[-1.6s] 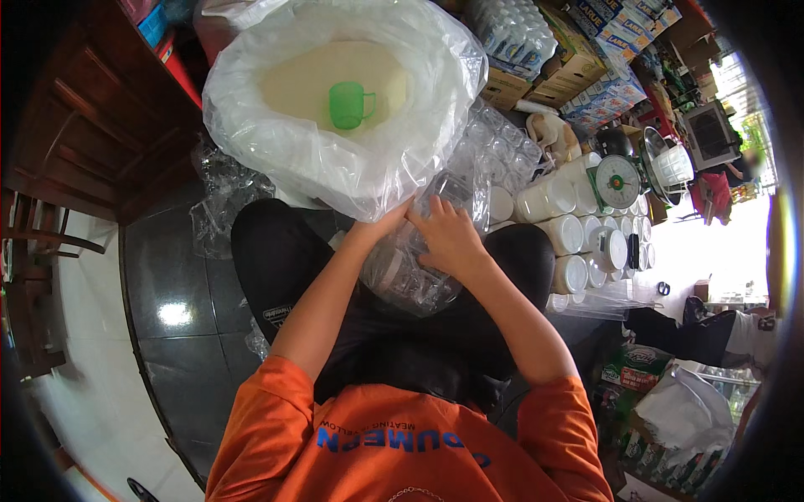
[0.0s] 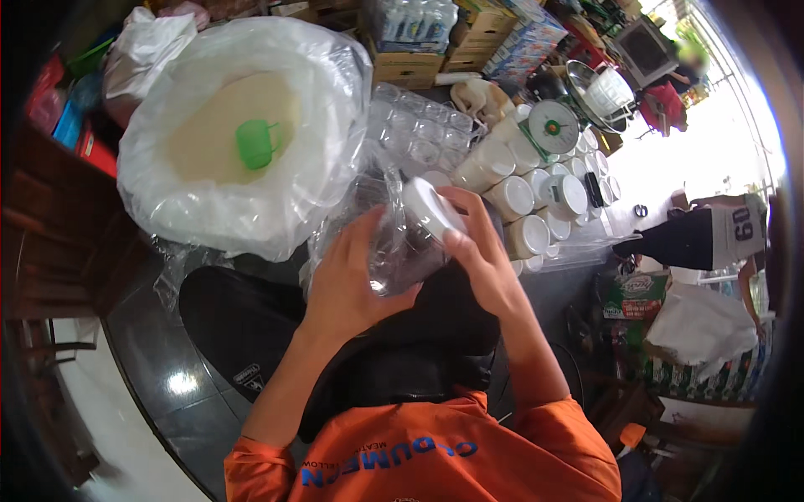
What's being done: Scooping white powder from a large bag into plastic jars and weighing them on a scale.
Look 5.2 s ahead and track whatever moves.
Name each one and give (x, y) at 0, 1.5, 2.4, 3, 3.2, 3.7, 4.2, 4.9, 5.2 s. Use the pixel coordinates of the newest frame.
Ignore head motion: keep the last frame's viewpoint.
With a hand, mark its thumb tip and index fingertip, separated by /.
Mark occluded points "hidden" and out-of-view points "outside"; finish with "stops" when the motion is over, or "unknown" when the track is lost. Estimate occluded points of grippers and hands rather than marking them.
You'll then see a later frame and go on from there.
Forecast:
green plastic cup: (255, 143) (255, 143) (257, 142) (303, 111) (295, 128) (276, 170) (268, 113) (250, 93) (244, 95)
clear plastic jar: (407, 242) (195, 112) (203, 133) (202, 137) (199, 141) (192, 143) (200, 139) (224, 136) (224, 132)
white jar lid: (435, 210) (500, 138) (515, 171) stops
left hand: (410, 291)/(374, 206) (224, 128)/(171, 117) (228, 160)/(172, 144) (224, 165)/(170, 149) (223, 165)/(170, 150) (220, 161)/(163, 149) (223, 164)/(169, 138) (243, 167)/(193, 135) (246, 167)/(195, 133)
right hand: (430, 242)/(445, 192) (437, 127)/(446, 97) (263, 116)/(267, 128) (282, 140)/(282, 134) (282, 150)/(284, 147) (274, 161)/(280, 161) (279, 104)/(274, 116) (269, 82)/(279, 90) (262, 86)/(271, 87)

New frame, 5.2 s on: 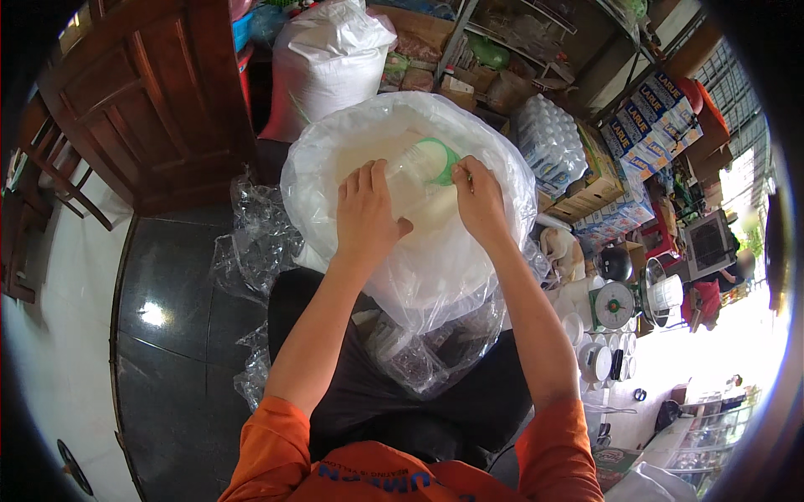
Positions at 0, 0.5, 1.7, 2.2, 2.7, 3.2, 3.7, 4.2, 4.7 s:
green plastic cup: (436, 162) (433, 160) (419, 150) (411, 144) (401, 137) (391, 130) (402, 124) (406, 184) (410, 195)
clear plastic jar: (406, 181) (406, 179) (382, 180) (379, 181) (366, 181) (359, 179) (361, 177) (362, 159) (356, 163)
left hand: (402, 219)/(385, 162) (402, 217)/(382, 159) (386, 212)/(369, 157) (395, 212)/(365, 157) (393, 202)/(359, 156) (387, 189)/(354, 157) (389, 202)/(360, 153) (367, 195)/(344, 147) (364, 196)/(332, 137)
right hand: (456, 168)/(459, 172) (456, 166)/(458, 164) (419, 182)/(424, 171) (409, 183)/(414, 168) (390, 176)/(397, 161) (382, 179)/(387, 166) (399, 182)/(407, 168) (414, 202)/(425, 205) (396, 211)/(401, 203)

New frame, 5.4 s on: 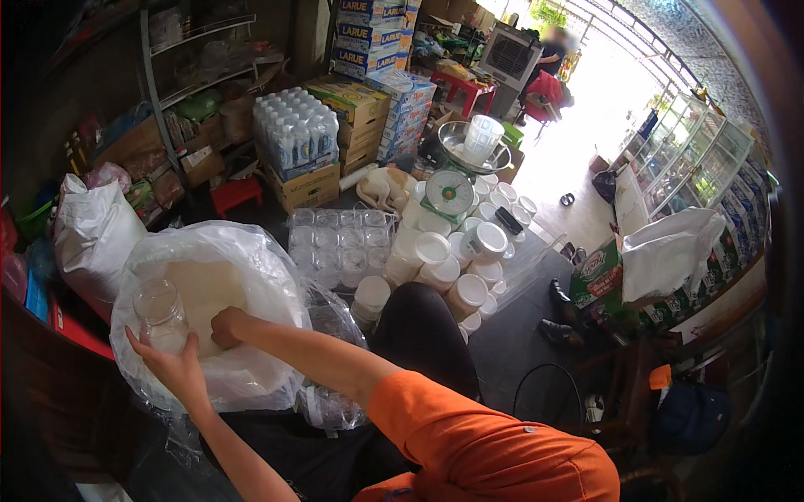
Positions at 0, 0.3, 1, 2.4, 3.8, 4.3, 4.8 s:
green plastic cup: (225, 317) (224, 330) (224, 247) (178, 260) (214, 307) (217, 245) (193, 252)
clear plastic jar: (162, 316) (167, 314) (184, 306) (180, 315) (161, 338) (177, 313) (180, 307)
left hand: (189, 331)/(129, 320) (194, 328)/(139, 316) (212, 330)/(157, 315) (206, 324)/(155, 311) (188, 341)/(135, 335) (204, 332)/(149, 319) (207, 330)/(154, 315)
right hand: (226, 338)/(230, 336) (228, 324)/(232, 325) (226, 243)/(228, 256) (196, 305)/(188, 289) (225, 311)/(221, 305) (211, 247)/(221, 255) (185, 281)/(190, 276)

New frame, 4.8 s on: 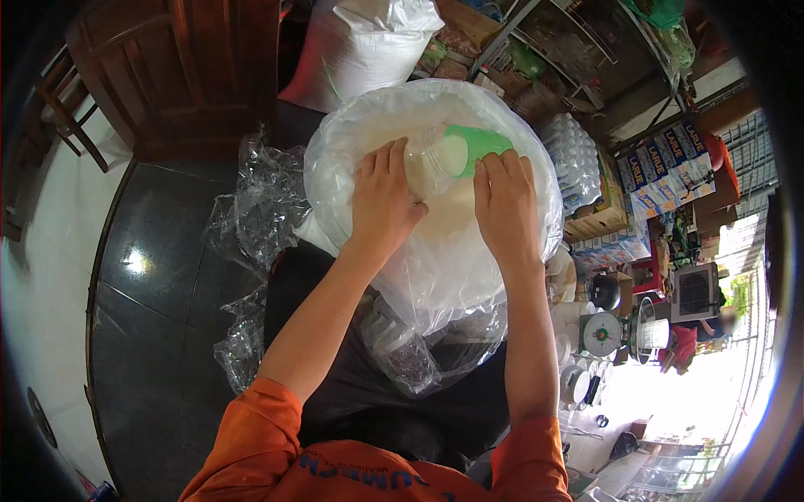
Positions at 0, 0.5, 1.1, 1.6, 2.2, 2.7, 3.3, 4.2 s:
green plastic cup: (476, 151) (470, 142) (472, 135) (499, 155) (460, 208) (438, 199) stops
clear plastic jar: (427, 164) (425, 166) (422, 163) (425, 156) (417, 142) (420, 143) (579, 333) (584, 366)
left hand: (416, 203)/(403, 139) (417, 202)/(403, 140) (418, 201)/(401, 139) (424, 195)/(391, 137) (429, 182)/(383, 127) (434, 182)/(384, 126) (523, 368)/(540, 283) (535, 395)/(554, 339)
right hand: (479, 168)/(484, 171) (469, 171)/(476, 170) (472, 167)/(479, 167) (518, 173)/(507, 183) (485, 211)/(485, 225) (459, 212)/(466, 214) (534, 350)/(589, 312) (649, 341)/(652, 350)

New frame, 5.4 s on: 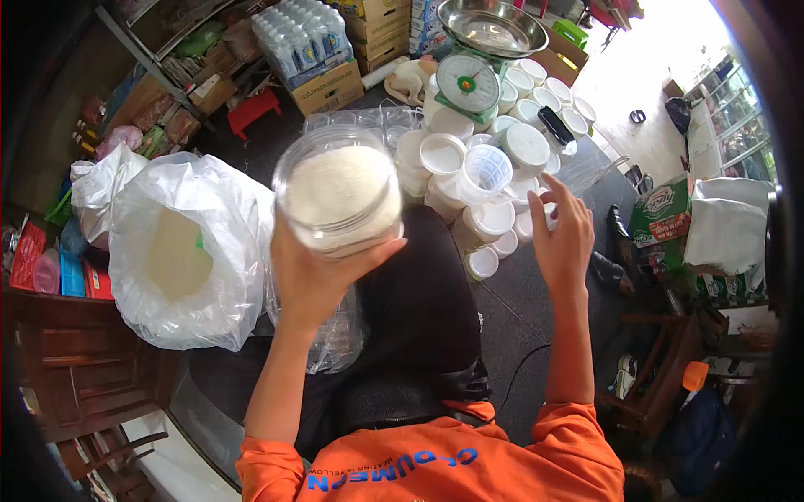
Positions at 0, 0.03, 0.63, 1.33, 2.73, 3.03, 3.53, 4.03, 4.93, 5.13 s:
green plastic cup: (201, 241) (201, 241) (201, 241) (201, 241) (201, 241) (201, 241) (232, 228) (155, 238) (546, 23) (578, 13)
clear plastic jar: (339, 192) (348, 189) (477, 138) (506, 4) (493, 10) stops
left hand: (396, 243)/(333, 182) (404, 242)/(339, 178) (486, 221)/(385, 102) (418, 245)/(404, 194) (260, 238)/(273, 217) (228, 255)/(207, 241) (278, 259)/(260, 246) (261, 256)/(237, 241) (264, 236)/(223, 207) (307, 250)/(287, 214)
right hand: (525, 205)/(535, 185) (524, 202)/(539, 178) (460, 187)/(501, 92) (493, 4)/outside (392, 85)/(394, 72) (173, 273)/(157, 246) (233, 237)/(248, 229) (167, 242)/(176, 254) (602, 46)/(579, 64) (620, 30)/(604, 46)

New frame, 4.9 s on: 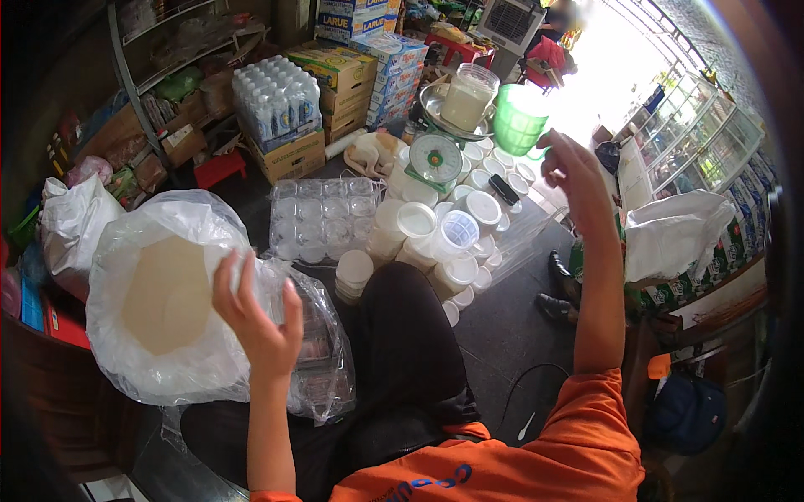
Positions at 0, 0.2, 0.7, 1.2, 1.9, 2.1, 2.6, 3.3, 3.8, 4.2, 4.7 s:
green plastic cup: (520, 119) (538, 105) (517, 68) (507, 64) (514, 59) (465, 64) (204, 274) (162, 331) (171, 296) (153, 314) hidden
left hand: (286, 285)/(252, 253) (327, 299)/(312, 265) (332, 295)/(320, 267) (310, 296)/(298, 265) (278, 291)/(263, 261) (276, 286)/(261, 259) (241, 339)/(238, 303) (152, 347)/(172, 365) (162, 285)/(157, 297) (171, 301)/(172, 303) (205, 296)/(202, 304)
right hand: (556, 133)/(538, 147) (567, 116)/(553, 128) (523, 75)/(528, 80) (508, 78)/(516, 80) (512, 73)/(520, 76) (485, 82)/(486, 83) (230, 325)/(236, 310) (224, 389)/(206, 369) (275, 348)/(259, 336) (318, 323)/(304, 318) (312, 332)/(298, 325)

